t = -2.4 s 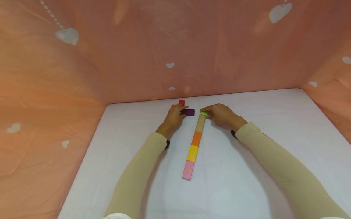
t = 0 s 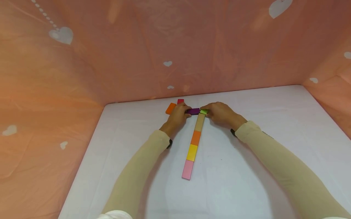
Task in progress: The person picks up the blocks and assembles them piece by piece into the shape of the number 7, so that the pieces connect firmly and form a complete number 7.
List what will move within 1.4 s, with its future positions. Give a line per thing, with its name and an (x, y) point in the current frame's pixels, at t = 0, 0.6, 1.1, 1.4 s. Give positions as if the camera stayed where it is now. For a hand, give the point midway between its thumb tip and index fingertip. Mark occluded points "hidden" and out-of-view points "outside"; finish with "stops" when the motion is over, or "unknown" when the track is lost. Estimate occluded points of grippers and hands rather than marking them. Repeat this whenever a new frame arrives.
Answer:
left hand: (190, 113) (190, 113) (187, 111) (174, 108)

